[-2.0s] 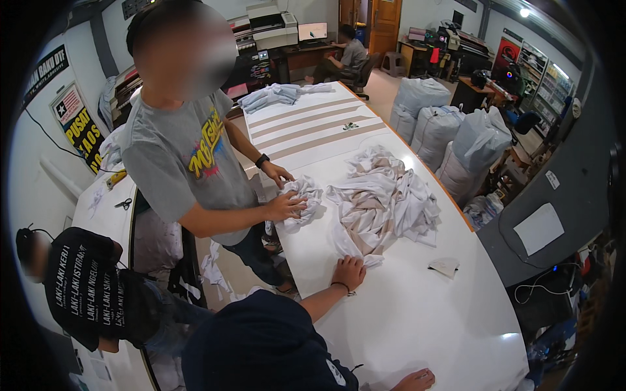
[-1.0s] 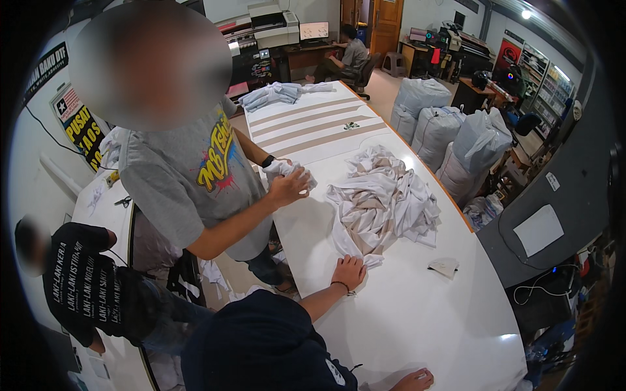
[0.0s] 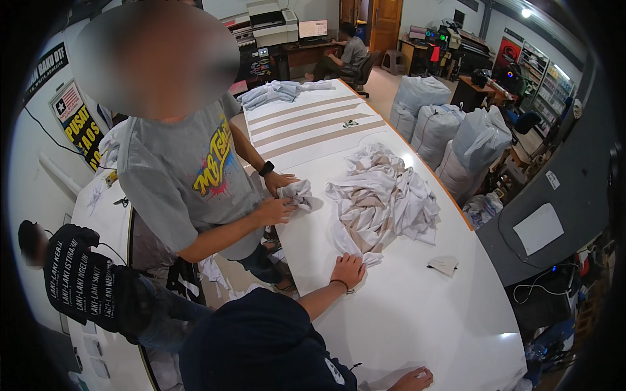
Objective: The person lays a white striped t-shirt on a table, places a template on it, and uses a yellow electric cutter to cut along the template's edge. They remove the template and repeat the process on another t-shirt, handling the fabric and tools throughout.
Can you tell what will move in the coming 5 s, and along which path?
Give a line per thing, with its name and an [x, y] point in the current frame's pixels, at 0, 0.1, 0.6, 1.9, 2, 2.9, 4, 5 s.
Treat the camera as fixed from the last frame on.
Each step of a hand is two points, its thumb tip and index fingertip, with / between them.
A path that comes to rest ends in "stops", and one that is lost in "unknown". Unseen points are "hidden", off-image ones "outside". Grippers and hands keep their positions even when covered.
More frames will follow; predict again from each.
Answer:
white and beige striped t-shirt panel: [359, 231] [359, 231] [359, 231] [359, 231] [359, 231] [361, 237] [351, 374] [405, 314]
left hand: [364, 267]/[358, 263] [364, 266]/[358, 263] [363, 267]/[358, 262] [363, 269]/[357, 266] [364, 269]/[358, 266] [365, 276]/[361, 275] [341, 348]/[360, 369] [373, 274]/[373, 273]

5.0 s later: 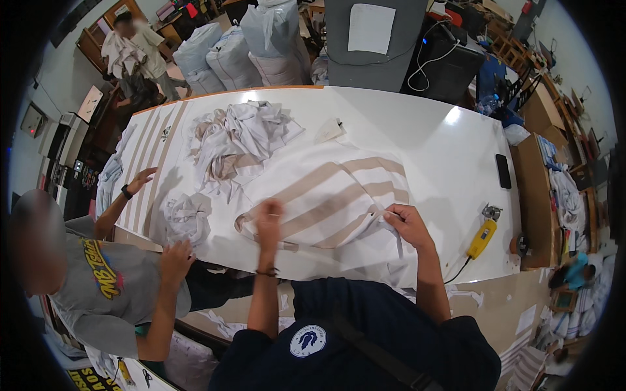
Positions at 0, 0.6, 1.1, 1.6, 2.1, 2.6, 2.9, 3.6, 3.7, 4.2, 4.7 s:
white and beige striped t-shirt panel: [328, 203] [340, 211] [343, 251] [338, 238] [318, 238] [382, 228] [376, 197] [355, 202] [355, 201] [344, 207] [339, 203]
left hand: [280, 205]/[280, 204] [285, 225]/[284, 215] [284, 253]/[291, 251] [320, 233]/[310, 204] [373, 228]/[365, 204] [304, 184]/[307, 167] [275, 156]/[277, 142] [235, 248]/[231, 239] [248, 249]/[245, 236] [252, 235]/[249, 230] [264, 215]/[256, 215]
right hand: [385, 216]/[383, 220] [410, 225]/[408, 217] [394, 298]/[389, 296] [416, 221]/[412, 218] [385, 236]/[387, 233] [463, 214]/[463, 203] [471, 167]/[469, 155] [463, 242]/[461, 227] [457, 249]/[453, 233] [453, 236]/[453, 237] [411, 265]/[418, 257]

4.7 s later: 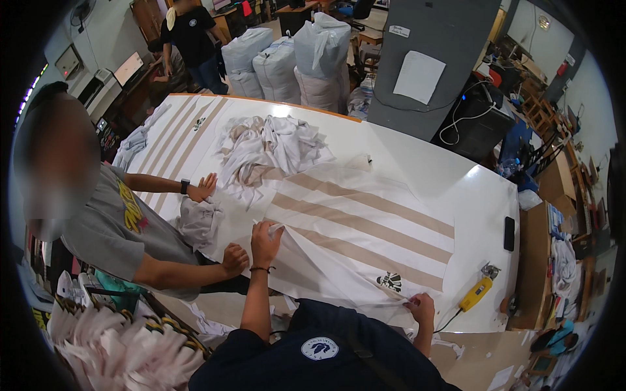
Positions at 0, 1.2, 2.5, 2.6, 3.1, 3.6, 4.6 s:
white and beige striped t-shirt panel: [354, 235] [354, 246] [354, 264] [353, 264] [345, 265] [342, 265] [360, 220]
left hand: [281, 229]/[274, 226] [259, 296]/[250, 289] [258, 224]/[254, 224] [257, 223]/[253, 224] [249, 232]/[248, 234] [246, 240]/[244, 240] [221, 143]/[223, 140]
right hand: [405, 306]/[413, 300] [444, 306]/[451, 307] [432, 276]/[439, 270] [430, 274]/[437, 269] [434, 274]/[438, 272] [461, 280]/[461, 279] [525, 242]/[532, 235]

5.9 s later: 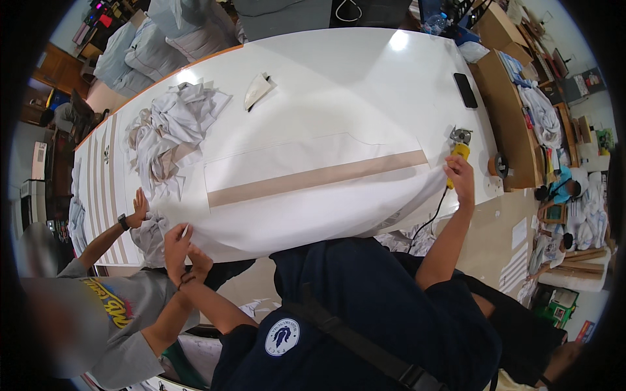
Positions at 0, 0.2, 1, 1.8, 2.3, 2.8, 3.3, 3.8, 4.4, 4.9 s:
white and beige striped t-shirt panel: [318, 194] [318, 195] [318, 188] [314, 185] [314, 182] [319, 177] [318, 179] [317, 183] [312, 188] [313, 187]
left hand: [188, 227]/[188, 227] [201, 197]/[201, 199] [202, 172]/[198, 186] [200, 161]/[196, 164] [199, 158]/[197, 160] [213, 153]/[202, 153] [252, 164]/[231, 154] [241, 204]/[214, 200] [216, 224]/[208, 223] [229, 177]/[220, 168]
right hand: [445, 168]/[447, 159] [427, 157]/[429, 151] [420, 143]/[421, 138] [419, 139]/[421, 133] [418, 139]/[421, 132] [417, 140]/[419, 132] [386, 165]/[397, 153] [395, 167]/[406, 154] stops

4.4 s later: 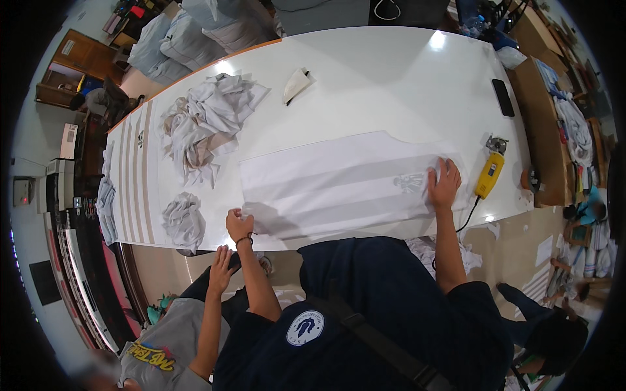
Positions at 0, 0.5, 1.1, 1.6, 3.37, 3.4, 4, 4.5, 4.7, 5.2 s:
white and beige striped t-shirt panel: [347, 186] [348, 185] [355, 182] [345, 179] [349, 158] [351, 158] [326, 160] [355, 161] stops
left hand: [248, 212]/[240, 210] [265, 168]/[257, 157] [277, 159]/[265, 146] [240, 167]/[232, 172] [261, 132]/[250, 127] [263, 130]/[251, 124] [234, 175]/[218, 176] [264, 172]/[241, 171] [267, 170]/[251, 172] [259, 172]/[247, 174]
right hand: [432, 172]/[442, 159] [432, 171]/[442, 159] [433, 171]/[442, 160] [413, 170]/[425, 158] [432, 157]/[440, 156] [434, 157]/[442, 155] [483, 196]/[488, 199] [440, 178]/[449, 174] [441, 178]/[452, 176] [439, 179]/[443, 178]

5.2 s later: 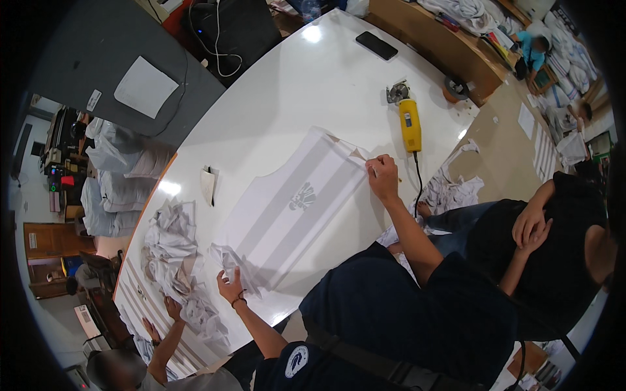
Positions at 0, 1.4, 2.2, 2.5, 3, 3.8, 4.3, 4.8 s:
white and beige striped t-shirt panel: [291, 209] [282, 227] [285, 229] [286, 227] [300, 228] [299, 225] [295, 226] [291, 229]
left hand: [233, 268]/[227, 274] [239, 315]/[238, 319] [250, 314]/[249, 316] [257, 312]/[255, 315] [257, 319]/[256, 322] [248, 320]/[249, 324] [247, 318]/[243, 322] [241, 291]/[233, 293]
right hand: [368, 167]/[370, 164] [372, 160]/[376, 158] [390, 149]/[394, 150] [395, 146]/[399, 148] [395, 154]/[395, 153] [389, 162]/[392, 160] [386, 161]/[389, 152] [361, 170]/[365, 154]

